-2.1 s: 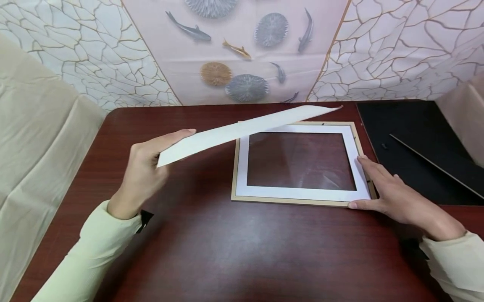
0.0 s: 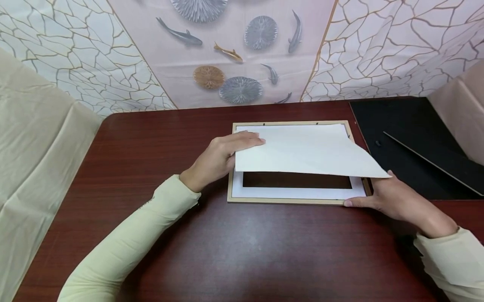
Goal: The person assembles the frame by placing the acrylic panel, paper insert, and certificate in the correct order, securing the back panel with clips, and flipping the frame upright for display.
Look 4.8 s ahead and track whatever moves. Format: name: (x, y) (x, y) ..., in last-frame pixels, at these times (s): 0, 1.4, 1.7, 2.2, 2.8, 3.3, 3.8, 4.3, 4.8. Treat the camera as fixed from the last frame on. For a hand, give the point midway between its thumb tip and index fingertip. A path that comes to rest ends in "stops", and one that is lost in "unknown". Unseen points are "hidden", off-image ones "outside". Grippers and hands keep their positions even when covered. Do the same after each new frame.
white paper sheet: (296, 151) (294, 160) (293, 162) (289, 164) (284, 162) (281, 165) stops
light wooden picture frame: (294, 178) (294, 162) (293, 163) (290, 166) (285, 163) (282, 166) stops
left hand: (261, 146) (256, 178) (252, 185) (247, 188) (250, 210) (253, 204) (253, 160) (254, 157) (245, 176)
right hand: (349, 178) (354, 175) (351, 180) (348, 182) (352, 163) (355, 155) (321, 180) (315, 180) (317, 171)

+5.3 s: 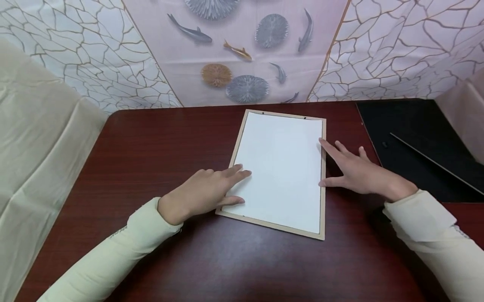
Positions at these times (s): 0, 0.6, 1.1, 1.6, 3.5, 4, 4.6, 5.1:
light wooden picture frame: (278, 169) (277, 164) (277, 164) (274, 163) (269, 163) stops
black back panel with stand: (423, 149) (423, 149) (423, 149) (423, 149) hidden hidden (396, 150) (360, 151)
left hand: (251, 185) (250, 185) (247, 185) (238, 180) stops
right hand: (322, 160) (318, 148) unknown

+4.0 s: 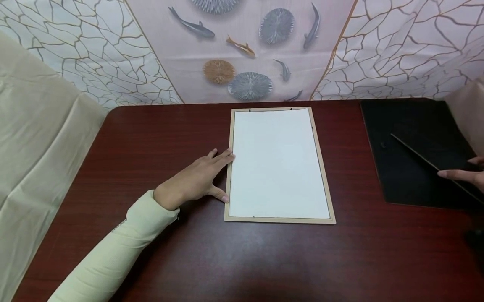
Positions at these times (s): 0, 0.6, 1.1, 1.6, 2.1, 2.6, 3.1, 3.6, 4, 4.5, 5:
black back panel with stand: hidden (402, 151) (365, 152) (314, 160) (283, 161) (277, 161) stops

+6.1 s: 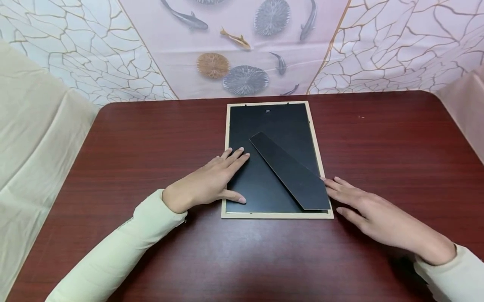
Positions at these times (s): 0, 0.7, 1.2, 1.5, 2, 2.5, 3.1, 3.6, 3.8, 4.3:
left hand: (252, 177) (236, 175) (235, 174) (232, 174) unknown
right hand: (333, 199) (318, 139) (315, 127) (315, 129) (316, 129) (318, 129) (314, 130) (314, 124) (309, 116) (297, 107)

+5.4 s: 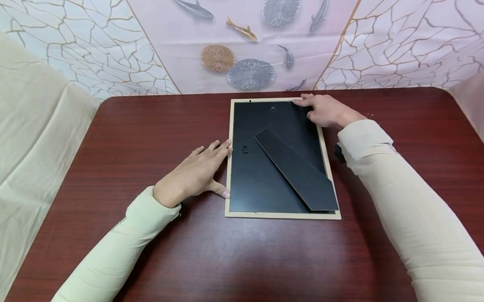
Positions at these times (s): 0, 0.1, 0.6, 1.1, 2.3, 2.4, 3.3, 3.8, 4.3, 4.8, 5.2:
right hand: (306, 106) (306, 106) (306, 109) (293, 103) (263, 104) (263, 105) (258, 112) (245, 125) (248, 126) stops

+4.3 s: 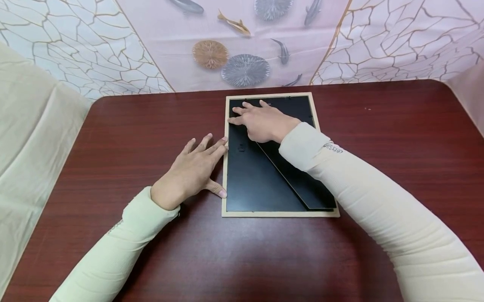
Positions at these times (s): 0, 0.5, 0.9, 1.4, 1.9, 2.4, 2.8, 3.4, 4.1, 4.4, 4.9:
right hand: (244, 124) (246, 124) (247, 125) (297, 133) (318, 152) stops

